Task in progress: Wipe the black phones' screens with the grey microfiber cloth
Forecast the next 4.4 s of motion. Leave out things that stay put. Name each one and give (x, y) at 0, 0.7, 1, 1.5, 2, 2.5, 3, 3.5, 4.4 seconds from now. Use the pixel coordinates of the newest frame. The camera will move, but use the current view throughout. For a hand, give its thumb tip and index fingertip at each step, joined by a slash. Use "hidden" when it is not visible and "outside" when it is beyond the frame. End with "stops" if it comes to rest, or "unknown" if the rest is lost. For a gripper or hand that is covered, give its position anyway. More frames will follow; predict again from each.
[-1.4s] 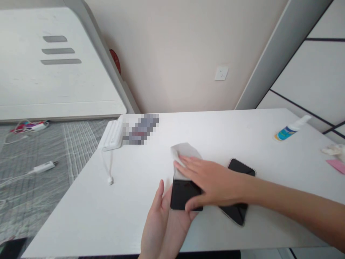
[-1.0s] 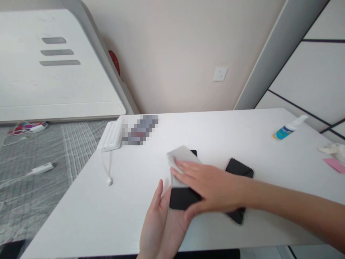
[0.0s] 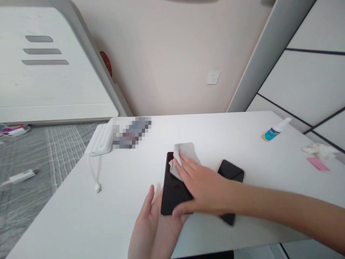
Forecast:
grey microfiber cloth: (184, 160) (177, 162) (171, 194) (172, 178) (180, 155) (186, 148) (196, 138) (218, 151) (202, 142)
black phone with square corners: (177, 183) (179, 185) (182, 182) (179, 182) (180, 184) (178, 185) (170, 185) (174, 179) (163, 182)
black phone with rounded silver edges: (227, 190) (227, 190) (227, 190) (227, 190) (227, 190) (227, 190) (227, 190) (224, 190) (195, 178)
left hand: (155, 185)/(176, 171) (160, 185)/(179, 175) (159, 185)/(185, 180) (159, 185)/(181, 175) (157, 184)/(178, 173) (156, 186)/(180, 177) (170, 201)/(164, 174) (178, 206)/(174, 178) (172, 212)/(178, 185)
right hand: (169, 231)/(172, 167) (170, 221)/(166, 169) (173, 249)/(155, 197) (172, 253)/(160, 184) (169, 215)/(169, 163) (174, 168)/(174, 146) (197, 147)/(189, 138) (223, 187)/(215, 155) (212, 136)/(205, 134)

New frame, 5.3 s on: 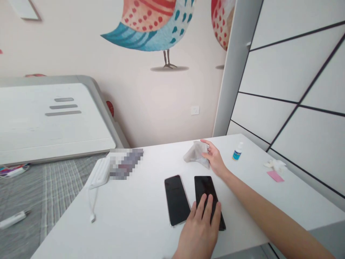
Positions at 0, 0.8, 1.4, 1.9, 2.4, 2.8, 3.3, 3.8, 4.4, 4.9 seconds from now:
grey microfiber cloth: (197, 153) (192, 160) (163, 201) (162, 198) (173, 180) (173, 180) (159, 213) (170, 202) (170, 191) (163, 205)
black phone with rounded silver edges: (177, 199) (177, 198) (157, 207) (158, 209) (159, 205) (159, 205) stops
left hand: (214, 220)/(220, 205) (187, 218)/(184, 193) (162, 235)/(144, 203) (163, 230)/(141, 204) (163, 229)/(139, 203) (163, 228)/(140, 203) (162, 229)/(143, 203) (164, 230)/(143, 203) stops
right hand: (199, 148)/(198, 144) (192, 157)/(191, 152) outside/(150, 215) (165, 250)/(153, 213) (165, 233)/(160, 192) (163, 236)/(161, 191) outside/(149, 224) (176, 247)/(161, 214) (170, 253)/(159, 209) (165, 256)/(154, 218)

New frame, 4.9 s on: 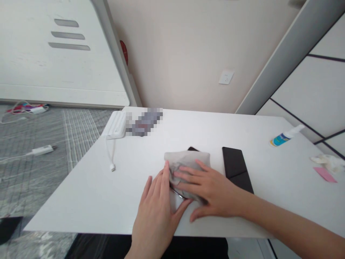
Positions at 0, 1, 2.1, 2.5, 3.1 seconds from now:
grey microfiber cloth: (187, 172) (190, 167) (196, 158) stops
right hand: (191, 222)/(176, 182) (194, 221)/(177, 178) (194, 212)/(180, 169) (193, 213)/(180, 170) (192, 192)/(183, 163)

